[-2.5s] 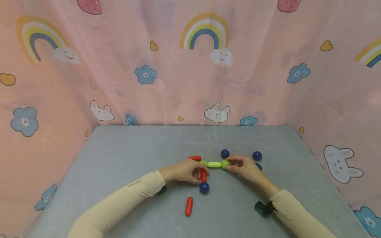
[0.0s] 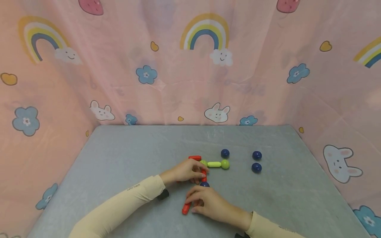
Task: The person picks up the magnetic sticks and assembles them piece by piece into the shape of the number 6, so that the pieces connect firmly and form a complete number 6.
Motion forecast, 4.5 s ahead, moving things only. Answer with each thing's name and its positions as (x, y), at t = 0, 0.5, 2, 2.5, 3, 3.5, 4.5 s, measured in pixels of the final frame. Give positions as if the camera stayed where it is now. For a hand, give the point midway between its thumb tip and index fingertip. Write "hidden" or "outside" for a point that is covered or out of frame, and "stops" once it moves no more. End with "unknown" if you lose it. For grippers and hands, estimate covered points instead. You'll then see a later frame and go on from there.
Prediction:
red magnetic stick: (187, 207) (186, 207) (192, 213) (200, 208) (207, 206) (208, 204) (207, 202)
left hand: (212, 174) (211, 175) (212, 185) stops
right hand: (193, 207) (193, 206) (198, 211) (204, 208) (212, 205) (212, 203) (212, 199)

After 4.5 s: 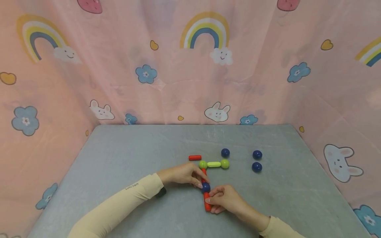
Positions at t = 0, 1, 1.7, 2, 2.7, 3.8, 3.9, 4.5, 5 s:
blue magnetic ball: (257, 167) (257, 167) (257, 167) (257, 167) hidden (256, 168) (256, 168) (247, 174) (223, 195)
left hand: (211, 185) (210, 181) (210, 181) (210, 181) (207, 192) (210, 195) stops
right hand: (212, 198) (210, 194) (210, 193) (213, 189) (248, 155) (259, 163) (258, 163) (249, 170) (227, 192)

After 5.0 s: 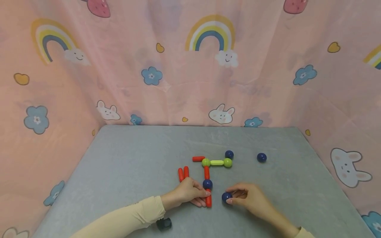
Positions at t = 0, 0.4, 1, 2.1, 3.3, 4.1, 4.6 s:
blue magnetic ball: (227, 198) (217, 211) (212, 214) stops
left hand: (214, 195) (214, 195) (214, 195) (214, 196) (214, 195) (214, 205) (214, 209)
right hand: (231, 195) (221, 208) (217, 211) (216, 210) (220, 196) (214, 153) (204, 154)

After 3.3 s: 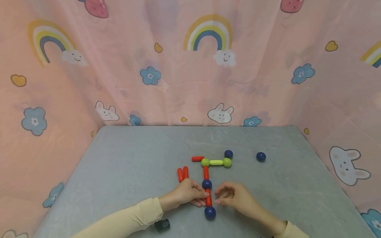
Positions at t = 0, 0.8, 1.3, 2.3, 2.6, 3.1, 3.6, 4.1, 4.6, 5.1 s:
red magnetic stick: (198, 159) (198, 159) (198, 159) (198, 158) (199, 156) (200, 156) (203, 152) (211, 161) (219, 178) (219, 185)
left hand: (213, 195) (213, 205) (214, 208) (214, 211) stops
right hand: (220, 196) (213, 153) (204, 154) (204, 156) (205, 154) (206, 153) (211, 150) (220, 160) (227, 176) (227, 183)

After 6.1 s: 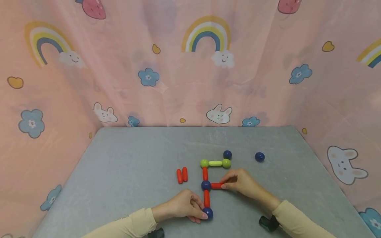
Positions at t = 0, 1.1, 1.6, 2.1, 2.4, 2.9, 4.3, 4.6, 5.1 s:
red magnetic stick: (185, 175) (185, 175) (185, 175) (185, 175) (185, 175) (185, 174) (187, 163) (196, 163) (219, 186)
right hand: (225, 184) (225, 177) (208, 165) (192, 165) (190, 168) (190, 171) (195, 162) (204, 163) (226, 185)

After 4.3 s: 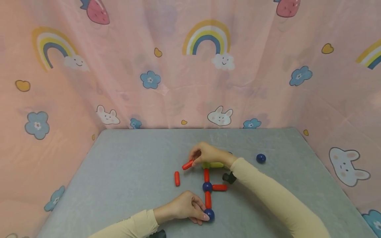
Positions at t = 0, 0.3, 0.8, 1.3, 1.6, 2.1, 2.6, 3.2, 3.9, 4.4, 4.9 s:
magnetic stick and ball assembly: (207, 175) (207, 175) (206, 174) (207, 168) (207, 166) stops
green magnetic ball: (227, 164) (227, 164) (227, 164) (228, 158) stops
red magnetic stick: (208, 200) (208, 200) (208, 199) (208, 191) (209, 189) stops
blue magnetic ball: (210, 216) (209, 215) (210, 214) (209, 205) (209, 202) stops
red magnetic stick: (220, 188) (220, 188) (220, 188) (219, 180) (220, 178) stops
red magnetic stick: (189, 165) (197, 165) (220, 188) (227, 200) (225, 199) stops
left hand: (212, 214) (213, 214) (213, 213) (213, 205) (213, 202) (214, 201) (214, 201) (214, 201) (212, 189) (218, 174) (223, 174)
right hand: (197, 163) (206, 164) (227, 186) (235, 198) (233, 199) (231, 199) (231, 199) (231, 199) (240, 183) (263, 159) (266, 154)

